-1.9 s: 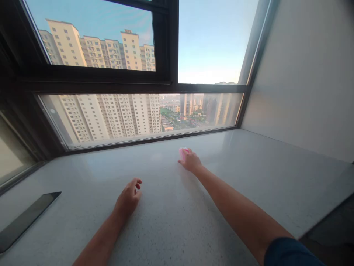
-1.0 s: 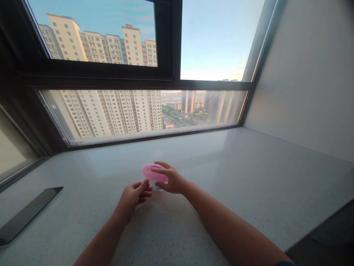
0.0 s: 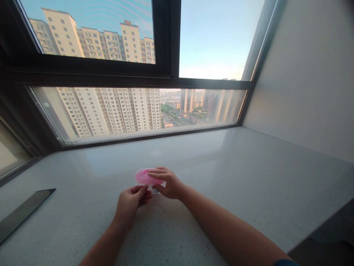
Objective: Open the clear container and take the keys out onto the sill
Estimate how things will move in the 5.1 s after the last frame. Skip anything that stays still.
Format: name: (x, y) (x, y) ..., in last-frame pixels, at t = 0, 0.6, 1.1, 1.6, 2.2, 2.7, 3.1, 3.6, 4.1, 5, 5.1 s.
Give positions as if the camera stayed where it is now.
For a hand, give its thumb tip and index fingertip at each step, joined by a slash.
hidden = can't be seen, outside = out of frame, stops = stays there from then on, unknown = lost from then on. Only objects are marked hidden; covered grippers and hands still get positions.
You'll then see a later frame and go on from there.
clear plastic container with hinged lid and pink handle: (150, 182) (151, 181) (150, 182) (151, 183) (153, 185) (152, 187) (152, 187) (152, 188) (154, 188) (152, 192) (152, 192)
left hand: (149, 186)/(149, 189) (150, 184)/(150, 190) (146, 185)/(145, 189) (143, 183)/(140, 191) (147, 189)/(141, 172) (146, 188)/(143, 175) (147, 188)/(144, 175) (147, 189)/(141, 174) (148, 190)/(143, 176) (145, 186)/(140, 170) (145, 186)/(140, 169)
right hand: (154, 188)/(146, 175) (153, 188)/(147, 175) (152, 190)/(146, 176) (154, 189)/(147, 176) (156, 187)/(150, 176) (156, 185)/(151, 172) (157, 183)/(151, 174) (164, 159)/(164, 162) (169, 163)/(171, 167) (164, 171)/(161, 167) (164, 171)/(161, 166)

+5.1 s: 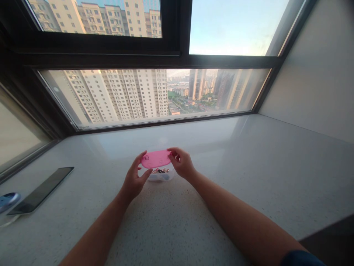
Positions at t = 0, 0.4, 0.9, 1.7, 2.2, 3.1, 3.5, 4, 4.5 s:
clear plastic container with hinged lid and pink handle: (160, 174) (160, 174) (160, 174) (160, 174) (160, 174) (160, 174) (160, 174) (159, 174) (147, 162)
pink oval tray: (157, 159) (157, 158) (156, 162) (153, 164) (148, 165) (132, 170) (129, 171) (119, 173) (119, 173)
bunch of keys: (161, 171) (161, 171) (161, 171) (161, 171) (161, 171) (161, 171) (161, 171) (160, 173) (148, 161)
left hand: (152, 169)/(146, 153) (155, 173)/(147, 152) (155, 173)/(147, 154) (158, 177)/(155, 161) (155, 175)/(153, 156) unknown
right hand: (170, 156)/(167, 151) (168, 159)/(167, 152) (167, 160)/(165, 162) (161, 168)/(158, 167) (158, 167)/(159, 160) (176, 150)/(184, 161) (168, 162)/(175, 171) (167, 163)/(167, 168) (157, 161)/(157, 153)

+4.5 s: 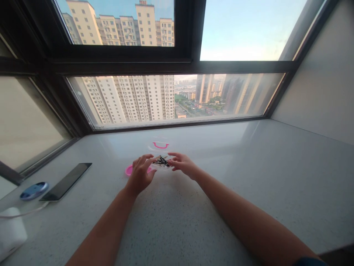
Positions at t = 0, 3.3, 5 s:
clear plastic container with hinged lid and pink handle: (161, 161) hidden (139, 149)
bunch of keys: (161, 161) hidden (139, 166)
right hand: (168, 162)/(167, 154) (152, 158)/(155, 149) (152, 158)/(147, 142)

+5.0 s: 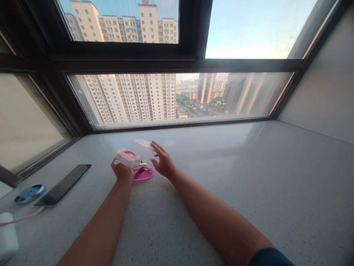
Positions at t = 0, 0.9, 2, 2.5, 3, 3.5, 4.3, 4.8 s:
clear plastic container with hinged lid and pink handle: (141, 151) (148, 155) (163, 149) stops
bunch of keys: (141, 168) (133, 163) (133, 163) (133, 163) (133, 163) (143, 166) (142, 165) (139, 162)
left hand: (128, 155)/(128, 151) (132, 147)/(137, 147) (161, 168)/(160, 168) (155, 164)/(154, 162) (138, 157)/(139, 156) (142, 161)/(143, 158) (140, 171)/(139, 174) (131, 159)/(131, 160)
right hand: (154, 160)/(150, 144) (155, 159)/(157, 148) (166, 154)/(169, 142) (169, 164)/(172, 163) (155, 167)/(155, 167) (152, 166)/(149, 161) (151, 168)/(150, 169) (155, 166)/(156, 167)

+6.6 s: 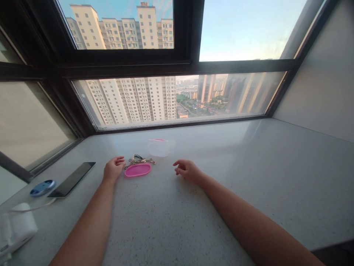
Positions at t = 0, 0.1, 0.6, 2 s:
left hand: (125, 163)/(124, 158) (126, 165)/(127, 161) (129, 166)/(129, 166) (128, 160)/(130, 160)

